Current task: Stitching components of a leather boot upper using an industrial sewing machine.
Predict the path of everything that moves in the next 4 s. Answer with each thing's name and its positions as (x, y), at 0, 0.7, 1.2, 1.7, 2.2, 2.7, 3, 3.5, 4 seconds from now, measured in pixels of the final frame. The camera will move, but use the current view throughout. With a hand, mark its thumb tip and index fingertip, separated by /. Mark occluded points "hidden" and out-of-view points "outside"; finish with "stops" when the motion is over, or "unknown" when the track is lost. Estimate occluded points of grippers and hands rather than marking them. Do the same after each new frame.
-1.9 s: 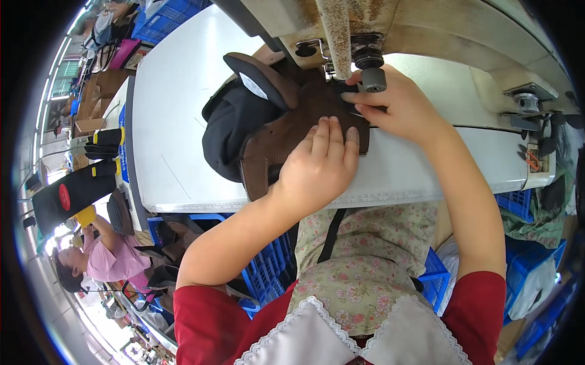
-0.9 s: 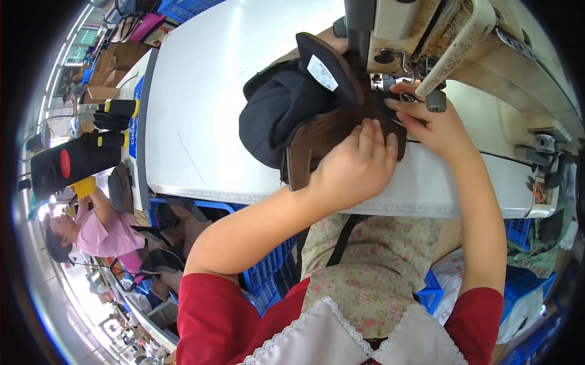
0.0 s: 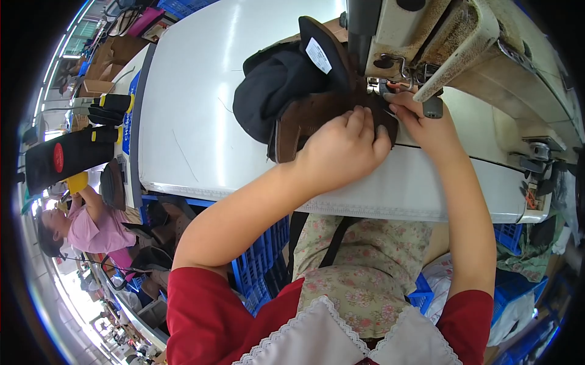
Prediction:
brown leather boot upper with black lining: (309, 96) (307, 83) (308, 71) (308, 61) (306, 58) (308, 55) (309, 55) (309, 53) (311, 49)
left hand: (363, 145)/(375, 126) (359, 136)/(373, 118) (353, 128)/(371, 112) (335, 118)/(364, 105) (334, 114)/(361, 104) (338, 115)/(362, 106) (336, 114)/(362, 104) (340, 115)/(363, 106) (336, 110)/(361, 103)
right hand: (393, 108)/(392, 90) (405, 107)/(391, 93) (406, 108)/(391, 95) (410, 102)/(391, 90) (410, 106)/(385, 91) (415, 104)/(389, 90) (417, 99)/(393, 93) (413, 110)/(383, 92) (404, 106)/(380, 92)

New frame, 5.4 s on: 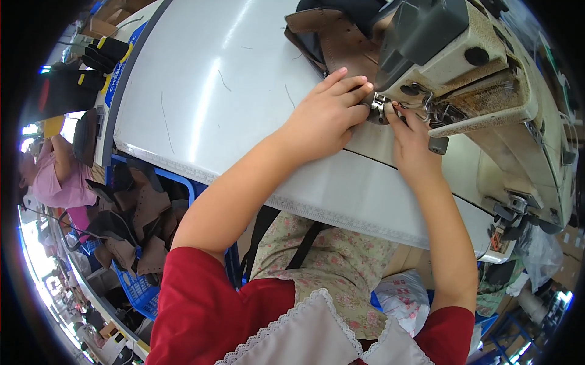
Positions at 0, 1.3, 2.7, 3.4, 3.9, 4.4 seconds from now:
brown leather boot upper with black lining: (340, 41) (348, 37) (326, 46) (273, 68) (296, 64) (311, 62)
orange-handled thread snips: (495, 238) (495, 238) (495, 238) (490, 232) (394, 163) (416, 165)
left hand: (353, 122)/(365, 111) (346, 120)/(366, 107) (324, 101)/(345, 92) (324, 110)/(322, 87) (342, 123)/(343, 91) (362, 126)/(364, 96)
right hand: (402, 131)/(387, 109) (402, 134)/(389, 113) (439, 223)/(441, 209) (481, 236)/(486, 230) (349, 174)/(400, 128) (410, 136)/(432, 98)

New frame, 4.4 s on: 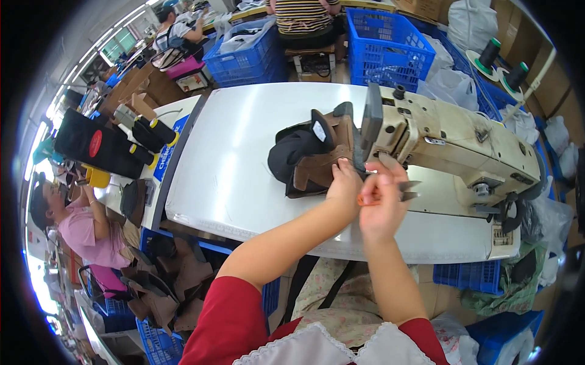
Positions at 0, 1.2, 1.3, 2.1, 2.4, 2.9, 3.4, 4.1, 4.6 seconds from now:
brown leather boot upper with black lining: (315, 153) (279, 153) (279, 152) (248, 199) (237, 204) (239, 213) (247, 222) (255, 235) (258, 258)
orange-handled thread snips: (388, 193) (332, 177) (333, 177) (362, 233) (367, 243) (342, 235) (350, 245) (342, 245) (360, 292)
left hand: (360, 192)/(356, 170) (302, 191)/(307, 170) (301, 191)/(306, 171) (186, 226)/(184, 191) (179, 234)/(178, 199) (174, 245)/(172, 208) (177, 249)/(171, 226) (185, 271)/(182, 247) (185, 302)/(181, 271)
right hand: (378, 177)/(387, 153) (341, 189)/(337, 173) (341, 190)/(338, 173) (361, 251)/(357, 217) (355, 260)/(362, 227) (344, 251)/(347, 220) (348, 262)/(353, 228) (353, 261)/(351, 231) (369, 299)/(365, 275)

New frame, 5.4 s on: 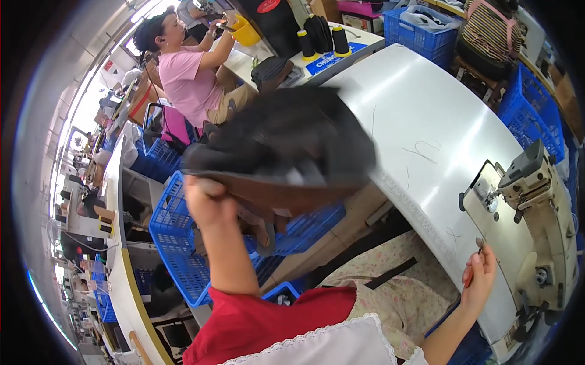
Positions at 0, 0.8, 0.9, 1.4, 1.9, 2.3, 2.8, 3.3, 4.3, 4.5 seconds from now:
orange-handled thread snips: (477, 255) (490, 283) (502, 299) (511, 329) (509, 333) stops
brown leather boot upper with black lining: hidden hidden hidden outside (296, 348) (304, 344) outside outside (453, 348) (425, 330)
left hand: (223, 190)/(218, 150) (284, 211)/(293, 201) (287, 208)/(296, 199) (420, 230)/(438, 239) (472, 227)/(499, 243) (473, 229)/(501, 243) (469, 229)/(497, 242) (407, 350)/(424, 343) (431, 319)/(460, 287) (421, 324)/(442, 295)
right hand: (475, 254)/(478, 241) (483, 293)/(488, 285) (493, 308)/(498, 300) (486, 332)/(495, 332) (292, 347)/(288, 345) (291, 343)/(291, 340) outside outside (423, 355)/(443, 347) (404, 332)/(416, 323)

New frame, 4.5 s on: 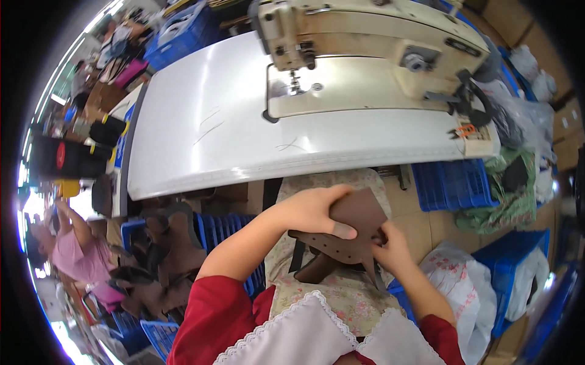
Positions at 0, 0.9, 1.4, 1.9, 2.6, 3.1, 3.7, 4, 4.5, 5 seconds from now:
brown leather boot upper with black lining: (343, 237) (342, 248) (345, 239) (341, 229) (359, 177) (357, 176) (357, 179) (364, 167) (262, 154) (249, 148)
black U-shaped reinforcement strip: hidden hidden hidden hidden (482, 113) (483, 114) (525, 155) (512, 157) (340, 155) (318, 139)
left hand: (352, 230)/(349, 187) (367, 198)/(374, 216) (359, 189)/(366, 205) (343, 200)/(351, 202) (314, 151)/(341, 148) (309, 156)/(343, 157) (307, 159)/(341, 154) (309, 153)/(335, 136) (248, 157)/(284, 143) (266, 153)/(279, 137)
right hand: (364, 244)/(366, 227) (341, 252)/(337, 241) (332, 276)/(326, 270) (343, 258)/(338, 254) (488, 108)/(492, 108) (488, 108)/(494, 111) (520, 153)/(525, 149) (507, 169)/(512, 155) (341, 184)/(341, 156) (319, 173)/(315, 147)

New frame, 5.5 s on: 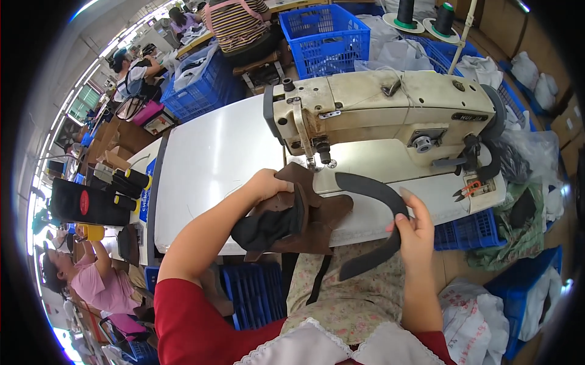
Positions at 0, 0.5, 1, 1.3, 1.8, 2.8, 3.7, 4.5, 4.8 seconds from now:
black U-shaped reinforcement strip: (397, 208) (353, 239) (369, 227) (358, 231) (359, 220) (362, 225) (366, 212) (367, 204) (369, 204)
left hand: (293, 188)/(283, 186) (301, 190)/(283, 176) (302, 188)/(286, 180) (303, 185)/(291, 180) (303, 178)/(295, 173) (304, 177)/(294, 176) (304, 172)/(294, 173) (301, 166)/(298, 159) (298, 167)/(292, 158)
right hand: (400, 214)/(400, 192) (339, 204)/(344, 197) (340, 190)/(343, 180) (333, 197)/(338, 191) (325, 186)/(335, 179) (326, 180)/(333, 179) (322, 175)/(333, 169) (316, 171)/(327, 165) (319, 170)/(331, 164)

